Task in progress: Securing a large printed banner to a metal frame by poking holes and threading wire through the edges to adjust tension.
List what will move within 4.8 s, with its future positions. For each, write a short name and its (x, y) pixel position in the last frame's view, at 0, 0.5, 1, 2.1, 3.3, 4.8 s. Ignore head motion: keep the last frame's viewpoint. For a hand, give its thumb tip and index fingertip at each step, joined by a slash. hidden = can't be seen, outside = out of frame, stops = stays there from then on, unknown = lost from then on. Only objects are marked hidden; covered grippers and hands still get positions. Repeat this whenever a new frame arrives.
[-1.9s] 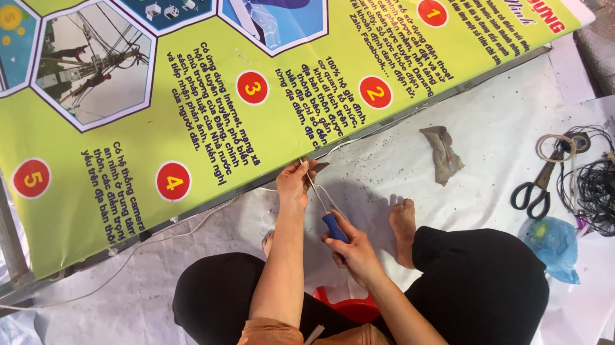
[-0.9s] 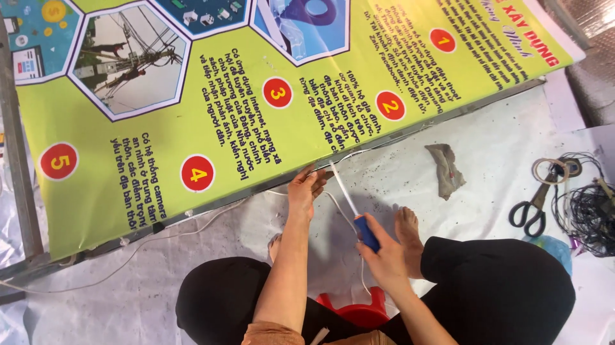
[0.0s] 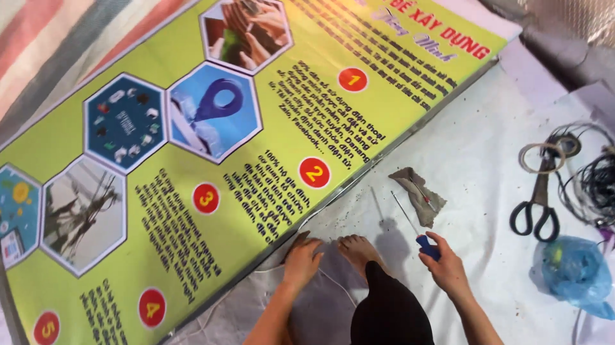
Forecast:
blue-handled screwdriver: (419, 235) (402, 212) (393, 217) (387, 216) (410, 222) (409, 218)
flat rusty metal blade: (298, 241) (310, 220) stops
left hand: (319, 255)/(321, 243) (341, 190)/(342, 176) (340, 187)/(339, 185) (339, 194)/(329, 179) (292, 207)/(291, 198) (309, 197)/(303, 174)
right hand: (421, 257)/(426, 235) (407, 223)/(411, 206) (400, 225)/(400, 207) (394, 222)/(394, 206) (415, 235)/(421, 219) (504, 254)/(515, 245)

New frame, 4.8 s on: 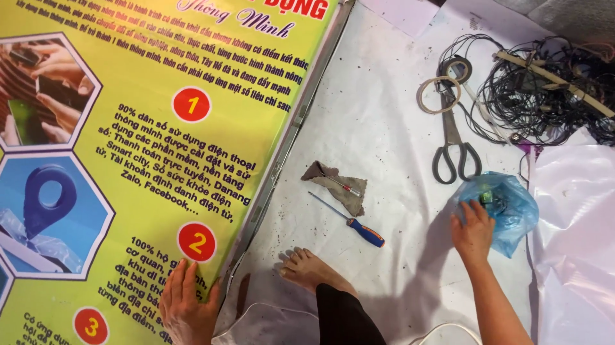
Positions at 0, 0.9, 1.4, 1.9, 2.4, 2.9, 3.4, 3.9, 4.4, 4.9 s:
flat rusty metal blade: (242, 295) (242, 295) (235, 286) (271, 265) (279, 183) (284, 161) (281, 180) hidden hidden hidden
gray-brown rag: (338, 188) (323, 174) (354, 175) (328, 193) stops
small silver and red tool: (341, 184) (338, 174) (381, 174) (383, 180) stops
left hand: (216, 282)/(192, 265) (223, 275)/(197, 261) (248, 301)/(227, 292) (275, 282)/(264, 265) (164, 299)/(145, 289) (169, 295)/(154, 282) (167, 293)/(155, 281) (168, 289)/(160, 280) stops
right hand: (454, 218)/(463, 203) (352, 193)/(350, 173) (394, 197)/(393, 175) (274, 270)/(272, 245) (278, 192)/(276, 173) (280, 169)/(278, 164) (287, 180)/(278, 170) (301, 164)/(301, 157) (295, 180)/(296, 175) (301, 153)/(305, 148)

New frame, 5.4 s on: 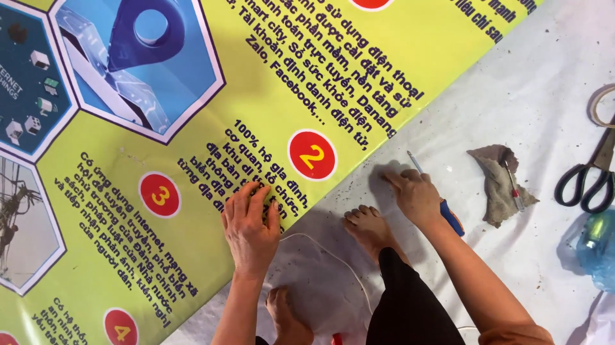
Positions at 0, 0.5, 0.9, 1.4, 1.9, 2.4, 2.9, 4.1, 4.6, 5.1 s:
flat rusty metal blade: (389, 175) (413, 176) stops
right hand: (397, 181)/(389, 168) (505, 179)/(512, 175) (498, 168)/(493, 158) (422, 126)/(411, 116) (423, 130)/(411, 114) (422, 125)/(410, 116) (428, 116)/(421, 110) (422, 124)/(411, 117) (415, 131)/(403, 124) (424, 120)/(414, 114)

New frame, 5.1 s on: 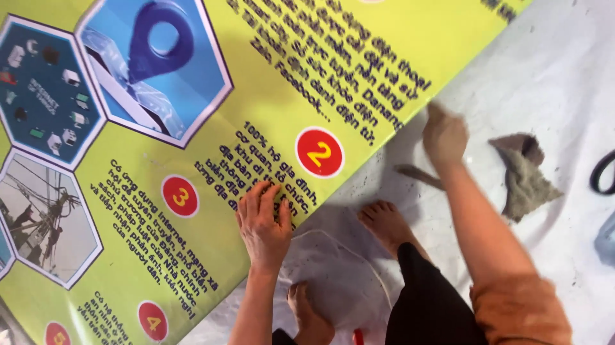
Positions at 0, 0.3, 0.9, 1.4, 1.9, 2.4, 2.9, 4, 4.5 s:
right hand: (437, 115)/(426, 109) (434, 123)/(424, 114) (435, 125)/(427, 113) (428, 127)/(419, 121) (426, 131)/(415, 128) (420, 133)/(410, 129) (426, 126)/(418, 124) (420, 130)/(413, 120) (426, 130)/(413, 122)

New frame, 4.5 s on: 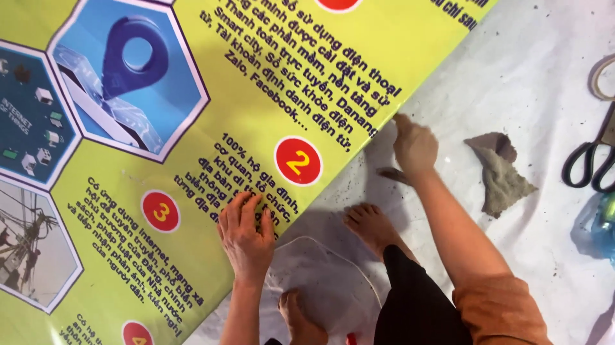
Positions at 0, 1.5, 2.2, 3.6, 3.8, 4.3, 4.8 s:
right hand: (407, 129)/(394, 122) (399, 118)/(400, 111) (398, 118)/(396, 121) (403, 116)/(398, 117) (395, 134)/(385, 127) (377, 130)/(397, 114) (384, 130)/(397, 112)

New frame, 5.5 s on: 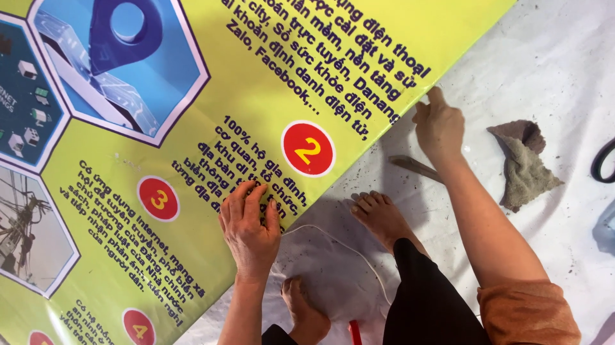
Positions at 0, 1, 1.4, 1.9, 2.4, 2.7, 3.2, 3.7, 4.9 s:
right hand: (422, 103)/(420, 102) (407, 124)/(400, 118) (411, 119)/(404, 111) (409, 116)/(406, 112) (412, 115)/(409, 107) (416, 123)/(408, 111) (404, 128)/(395, 120) (428, 98)/(425, 95) (420, 115)/(407, 100)

